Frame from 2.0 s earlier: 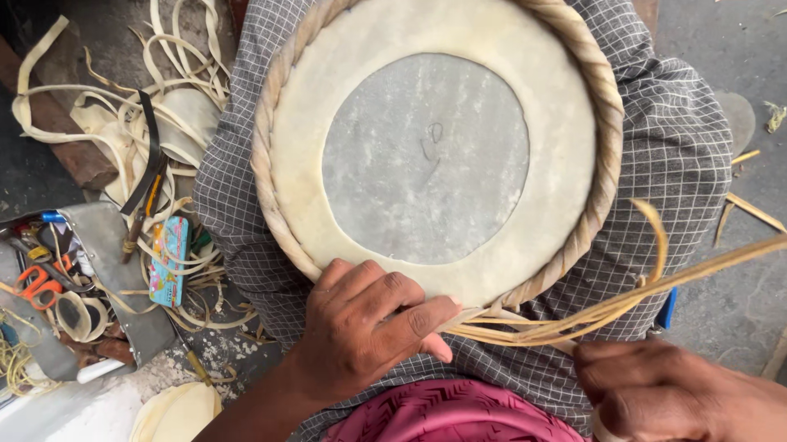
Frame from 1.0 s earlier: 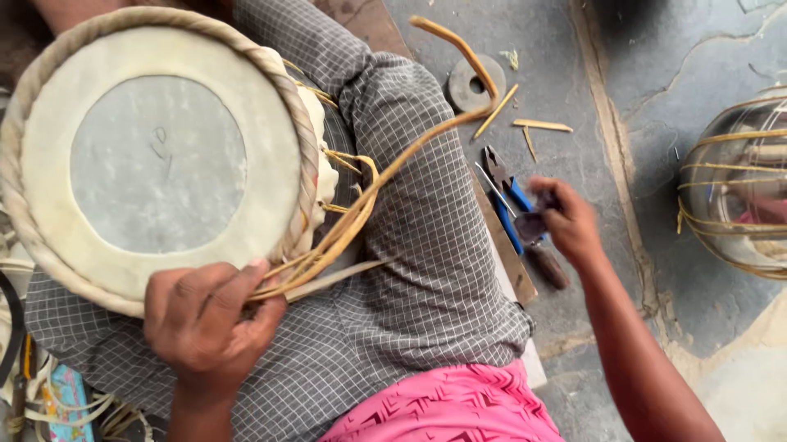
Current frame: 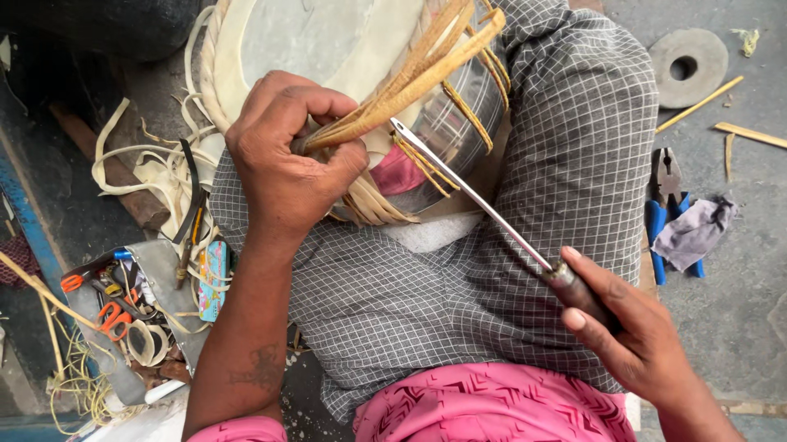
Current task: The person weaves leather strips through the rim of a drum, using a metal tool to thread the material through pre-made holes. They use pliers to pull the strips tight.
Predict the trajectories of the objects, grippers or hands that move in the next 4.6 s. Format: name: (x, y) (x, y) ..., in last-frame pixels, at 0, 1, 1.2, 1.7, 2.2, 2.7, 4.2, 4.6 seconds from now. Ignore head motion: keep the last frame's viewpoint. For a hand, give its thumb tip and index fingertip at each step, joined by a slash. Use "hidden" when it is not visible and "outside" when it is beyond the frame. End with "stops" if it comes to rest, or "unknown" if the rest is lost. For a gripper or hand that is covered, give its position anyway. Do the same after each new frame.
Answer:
hide-topped drum with braided rim: (357, 74) (330, 83) (332, 86) (349, 98) (363, 85) stops
wooden-handled metal awl: (551, 270) (589, 281) (549, 260) (488, 285) (458, 288) stops
bunch of tan lacing strips: (412, 86) (447, 160) (470, 184) (456, 222) (451, 234) stops
pale leather strip: hidden hidden hidden hidden hidden (432, 291) (420, 278) (443, 282)
left hand: (350, 134)/(340, 109) (381, 191)/(352, 179) (395, 206)/(370, 193) (394, 230)/(376, 206) (361, 233)/(339, 234) (360, 261)/(365, 256) (416, 305)/(393, 291) (416, 303)/(404, 287)
right hand: (571, 315)/(575, 253) (625, 296)/(619, 238) (577, 312)/(566, 247) (520, 310)/(484, 282) (473, 294)/(473, 259) (429, 246)/(417, 256) (463, 285)/(452, 252) (512, 287)/(495, 242)

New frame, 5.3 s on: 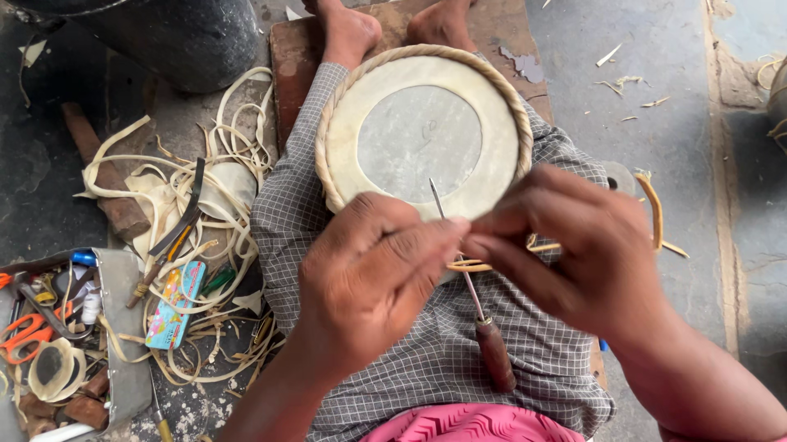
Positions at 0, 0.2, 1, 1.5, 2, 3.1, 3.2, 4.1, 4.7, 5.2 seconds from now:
wooden-handled metal awl: (481, 316) (481, 316) (481, 316) (481, 316) (481, 316) (481, 316) (481, 316) (625, 345) (591, 346) (591, 346)
small purple rag: (620, 300) (620, 300) (620, 300) (620, 300) (620, 300) (620, 300) (620, 300) (620, 300) (474, 400) (453, 371)
pale leather strip: (462, 228) (431, 197) (428, 196) (421, 193) (426, 195) (414, 196) (409, 195) (403, 244) (416, 245) (435, 235)
left hand: (457, 250)/(460, 220) (436, 210)/(431, 192) (425, 200)/(416, 200) (427, 200)/(419, 203) (430, 201)/(419, 203) (407, 224)/(409, 219) (406, 219)/(408, 212) (397, 264)/(391, 219) (398, 264)/(401, 240) (439, 289)/(440, 260)
right hand: (474, 244)/(487, 230) (447, 214)/(454, 203) (451, 196)/(451, 189) (442, 203)/(437, 189) (440, 203)/(442, 194) (483, 249)/(495, 238) (476, 304)/(495, 282) (615, 355)/(629, 329) (475, 360)/(463, 342) (432, 310)/(428, 279)

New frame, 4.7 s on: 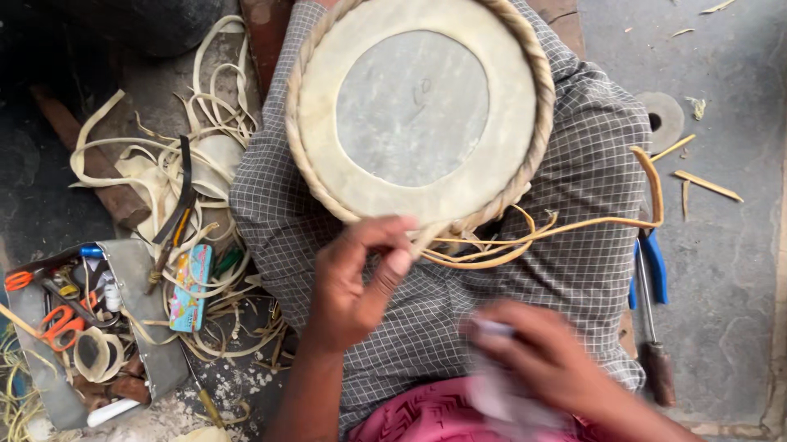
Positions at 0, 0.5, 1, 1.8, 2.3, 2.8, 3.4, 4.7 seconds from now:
small purple rag: (504, 381) (479, 355) (453, 329) (524, 314) (571, 304) (551, 320) (531, 335) hidden
bunch of tan lacing strips: (516, 249) (516, 249) (516, 249) (540, 221) (496, 254) (528, 214) (537, 222) (539, 241)
pale leather strip: (424, 238) (447, 228) (466, 246) (447, 207) (447, 207) (447, 207) (433, 225) (517, 270)
left hand: (408, 255)/(409, 226) (456, 291)/(455, 257) (409, 226)/(412, 194) (444, 243)/(447, 229) (448, 243)/(457, 226) (445, 231)/(459, 210) (453, 243)/(430, 235) (459, 258)/(454, 228)
right hand: (504, 336)/(491, 316) (453, 292)/(447, 256) (465, 293)/(461, 309) (526, 257)/(528, 234) (497, 248)/(516, 278) (544, 248)/(548, 224) (504, 261)/(504, 286) (580, 326)/(591, 330)

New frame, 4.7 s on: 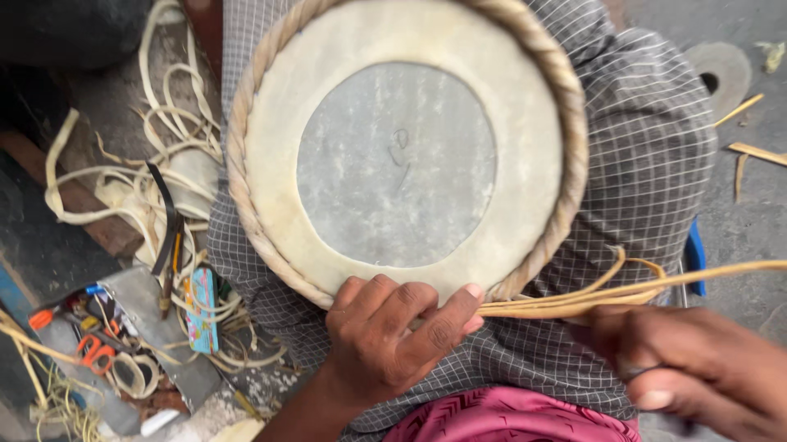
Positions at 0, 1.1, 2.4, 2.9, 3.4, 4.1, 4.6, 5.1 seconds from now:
hide-topped drum with braided rim: (403, 153) (379, 96) (331, 107) (328, 167) (435, 149) (427, 188) (441, 196) (441, 196)
wooden-handled metal awl: (682, 295) (682, 295) hidden (624, 324) (669, 362) (597, 363) (571, 360) outside
bunch of tan lacing strips: (584, 301) (539, 240) hidden (510, 291) (580, 212) (605, 339) (583, 416) (577, 329)
pale leather strip: (553, 317) (463, 264) hidden hidden hidden hidden hidden hidden
left hand: (480, 325)/(471, 294) (398, 240)/(399, 228) (488, 171)/(446, 163) (408, 295)/(380, 281) (442, 219)/(434, 205) (505, 331)/(515, 325) (454, 427)/(437, 409) (444, 313)/(428, 331)
right hand: (633, 388)/(645, 378) (722, 268)/(740, 260) unknown

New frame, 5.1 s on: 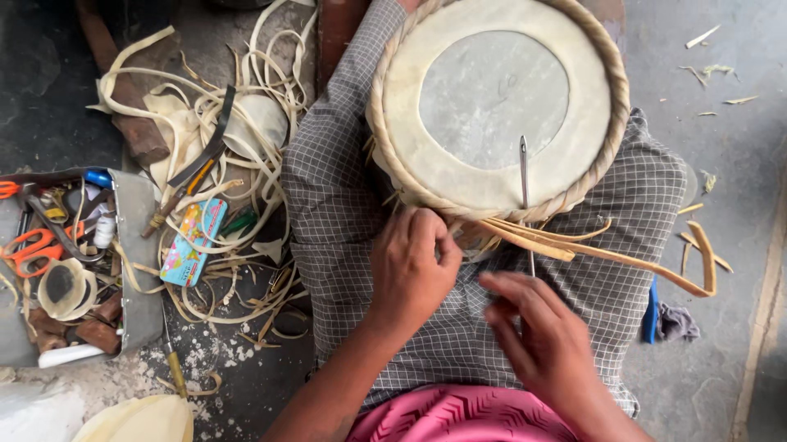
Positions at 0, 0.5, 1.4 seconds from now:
pale leather strip: hidden (456, 290) (525, 288)
left hand: (453, 231)/(440, 234) (448, 237)/(469, 243) (536, 314)/(515, 296)
right hand: (491, 314)/(489, 281) (460, 334)/(460, 350) (555, 306)/(561, 279)

